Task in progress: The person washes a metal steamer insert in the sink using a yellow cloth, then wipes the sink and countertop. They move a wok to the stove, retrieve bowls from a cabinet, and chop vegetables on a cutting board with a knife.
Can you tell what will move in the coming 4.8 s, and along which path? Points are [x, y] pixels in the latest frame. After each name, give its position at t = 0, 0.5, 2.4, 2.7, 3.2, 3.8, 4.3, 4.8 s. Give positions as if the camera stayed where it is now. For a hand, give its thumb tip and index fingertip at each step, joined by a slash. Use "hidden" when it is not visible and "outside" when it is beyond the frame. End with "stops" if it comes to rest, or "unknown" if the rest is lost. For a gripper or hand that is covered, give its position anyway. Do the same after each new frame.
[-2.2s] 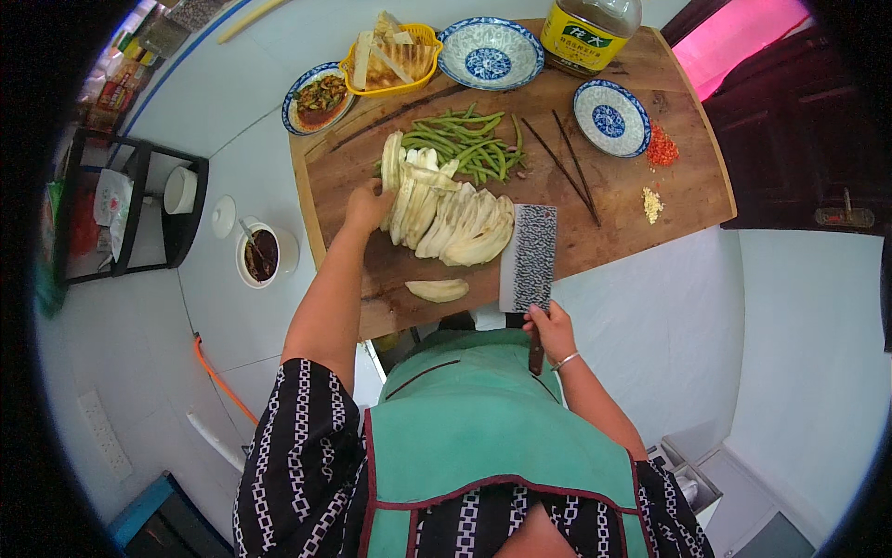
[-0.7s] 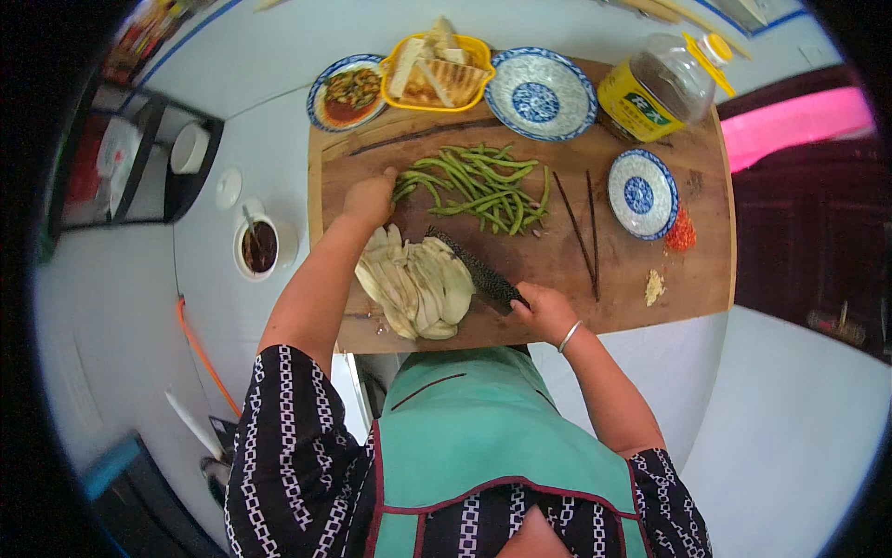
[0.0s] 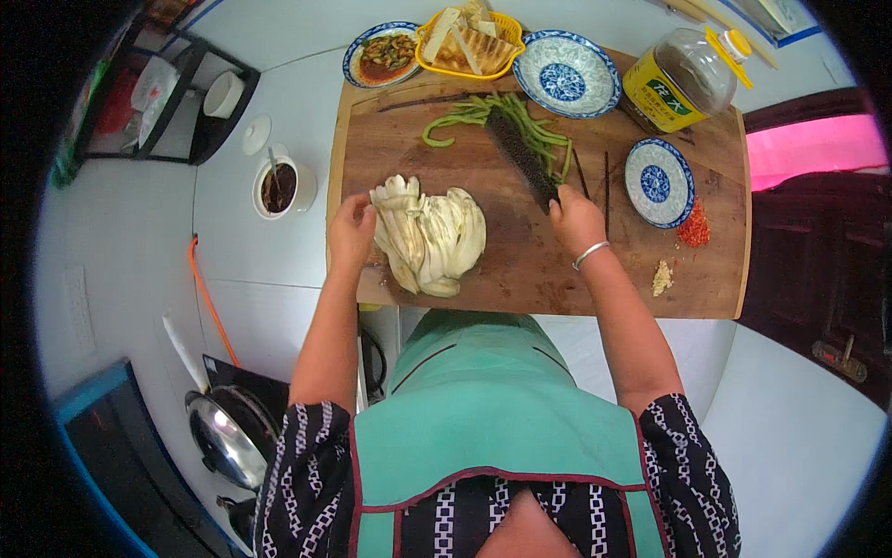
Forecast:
cleaver with patterned blade: [523, 158] [491, 209] [482, 200] [480, 201] [477, 206] [477, 216] stops
left hand: [373, 213]/[366, 201] [435, 286]/[441, 276] [462, 247]/[476, 234] [463, 252]/[475, 233] [465, 250]/[473, 233] [462, 254]/[471, 235] [458, 257]/[465, 239] [456, 264]/[464, 246]
right hand: [549, 209]/[558, 207] [518, 268]/[526, 260] [514, 260]/[515, 249] [505, 266]/[509, 257] [498, 269]/[504, 260] [495, 278]/[501, 270] [492, 279]/[497, 270] [490, 283]/[495, 276]

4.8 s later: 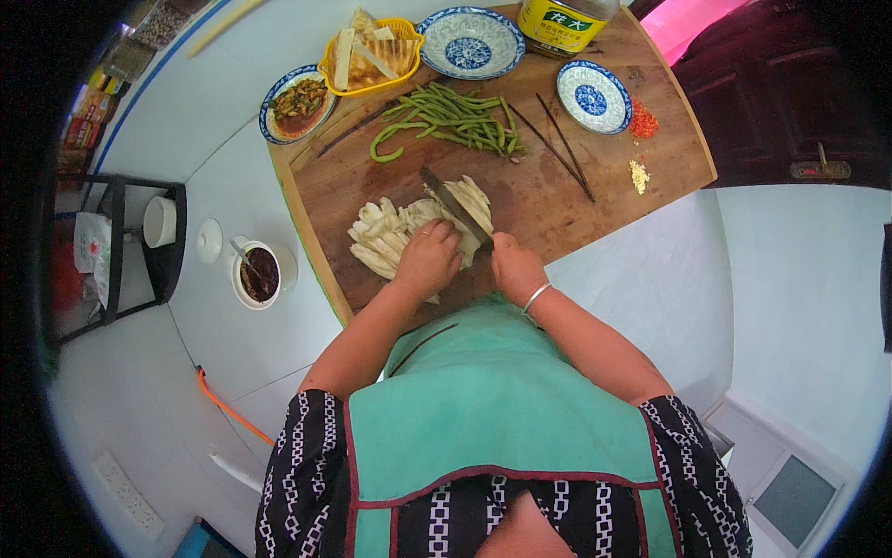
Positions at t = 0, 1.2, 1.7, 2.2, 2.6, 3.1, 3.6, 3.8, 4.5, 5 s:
cleaver with patterned blade: [456, 208] [439, 228] [440, 227] [438, 227] [434, 227] [439, 222] [436, 210] [433, 214] [409, 233] [403, 230]
left hand: [458, 255]/[456, 235] [443, 263]/[437, 246] [427, 272]/[423, 251] [412, 288]/[408, 269] [407, 288]/[405, 269] [400, 292]/[397, 276] [426, 283]/[421, 247] [425, 292]/[415, 251] [415, 275]/[407, 249] [414, 279]/[407, 259]
right hand: [497, 256]/[499, 247] [484, 266]/[484, 257] [484, 273]/[484, 264] [475, 275]/[478, 267] [468, 274]/[471, 267] [474, 266]/[477, 259] [471, 257]/[475, 249] [470, 260]/[475, 250] [443, 271]/[447, 261] [438, 269]/[441, 258]

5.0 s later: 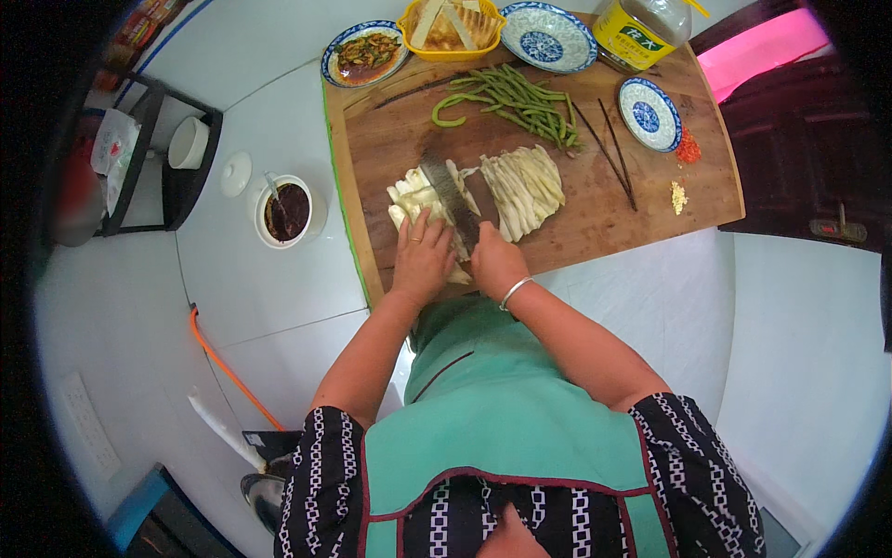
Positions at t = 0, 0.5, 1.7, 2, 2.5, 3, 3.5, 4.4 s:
cleaver with patterned blade: [450, 199] [452, 200] [419, 223] [430, 196] [428, 217] [426, 216] [421, 236] [640, 106]
left hand: [451, 253]/[448, 231] [442, 255]/[440, 232] [426, 265]/[422, 242] [419, 267]/[415, 247] [420, 274]/[415, 252] [428, 278]/[425, 256] [429, 281]/[427, 260] [576, 186]/[567, 173]
right hand: [479, 247]/[484, 236] [475, 249]/[481, 239] [463, 256]/[464, 245] [472, 245]/[473, 234] [473, 262]/[472, 251] [472, 267]/[472, 255] [469, 277]/[471, 264] [651, 158]/[648, 154]

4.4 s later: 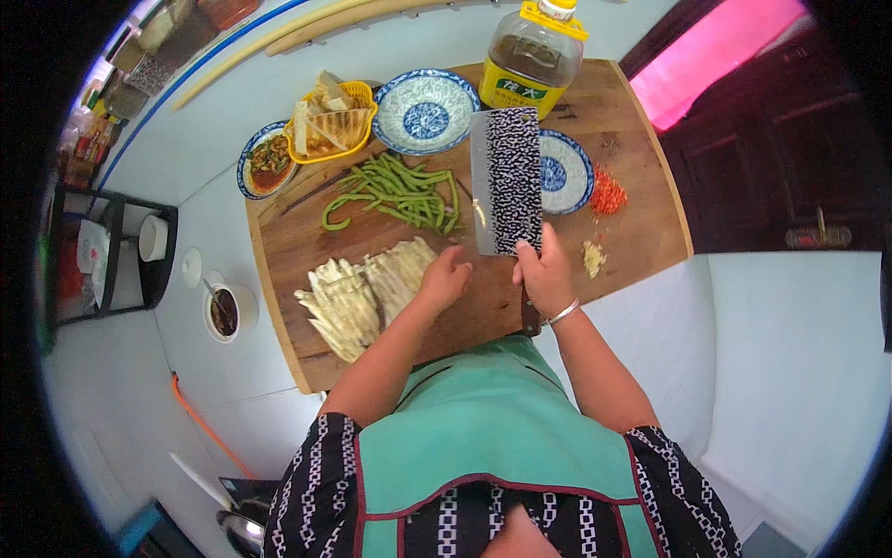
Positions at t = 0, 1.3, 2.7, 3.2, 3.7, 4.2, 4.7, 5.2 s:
cleaver with patterned blade: [507, 183] [526, 173] [475, 280] [409, 312] [400, 324] [494, 230] [489, 164] [499, 290]
pile of pale eggplant slices: [365, 296] [365, 296] [371, 296] [355, 302] [349, 306] [424, 192] [456, 182] [456, 182]
large blue-and-white bowl: [425, 113] [433, 131] [464, 177] stops
left hand: [467, 266]/[464, 250] [432, 174]/[441, 183] [326, 324]/[334, 323] [328, 310]/[336, 310] [340, 303]/[348, 298] [418, 193]/[420, 183] [400, 228]/[400, 222] [430, 242]/[420, 221]
right hand: [520, 243]/[520, 237] [549, 227]/[548, 223] [491, 313]/[496, 317] [415, 326]/[428, 320] [409, 334]/[418, 327] [507, 244]/[517, 233] [537, 208]/[545, 200] [516, 328]/[519, 331]

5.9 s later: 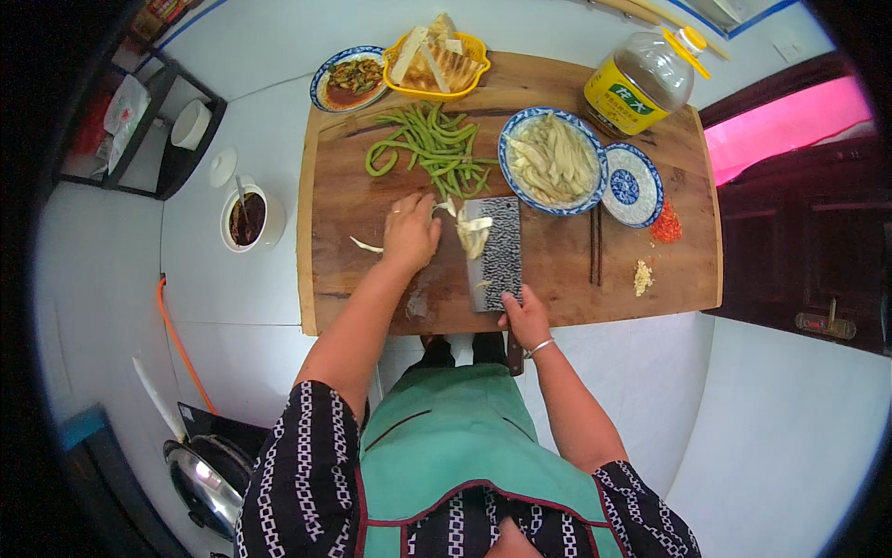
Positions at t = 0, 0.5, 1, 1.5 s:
cleaver with patterned blade: [493, 255] [476, 264] [420, 261] [553, 154]
left hand: [433, 222]/[429, 195] [405, 222]/[403, 200] [384, 253]/[368, 231] [547, 126]/[532, 87]
right hand: [504, 294]/[506, 297] [488, 304]/[491, 305] [439, 300]/[447, 302] [553, 231]/[562, 228]

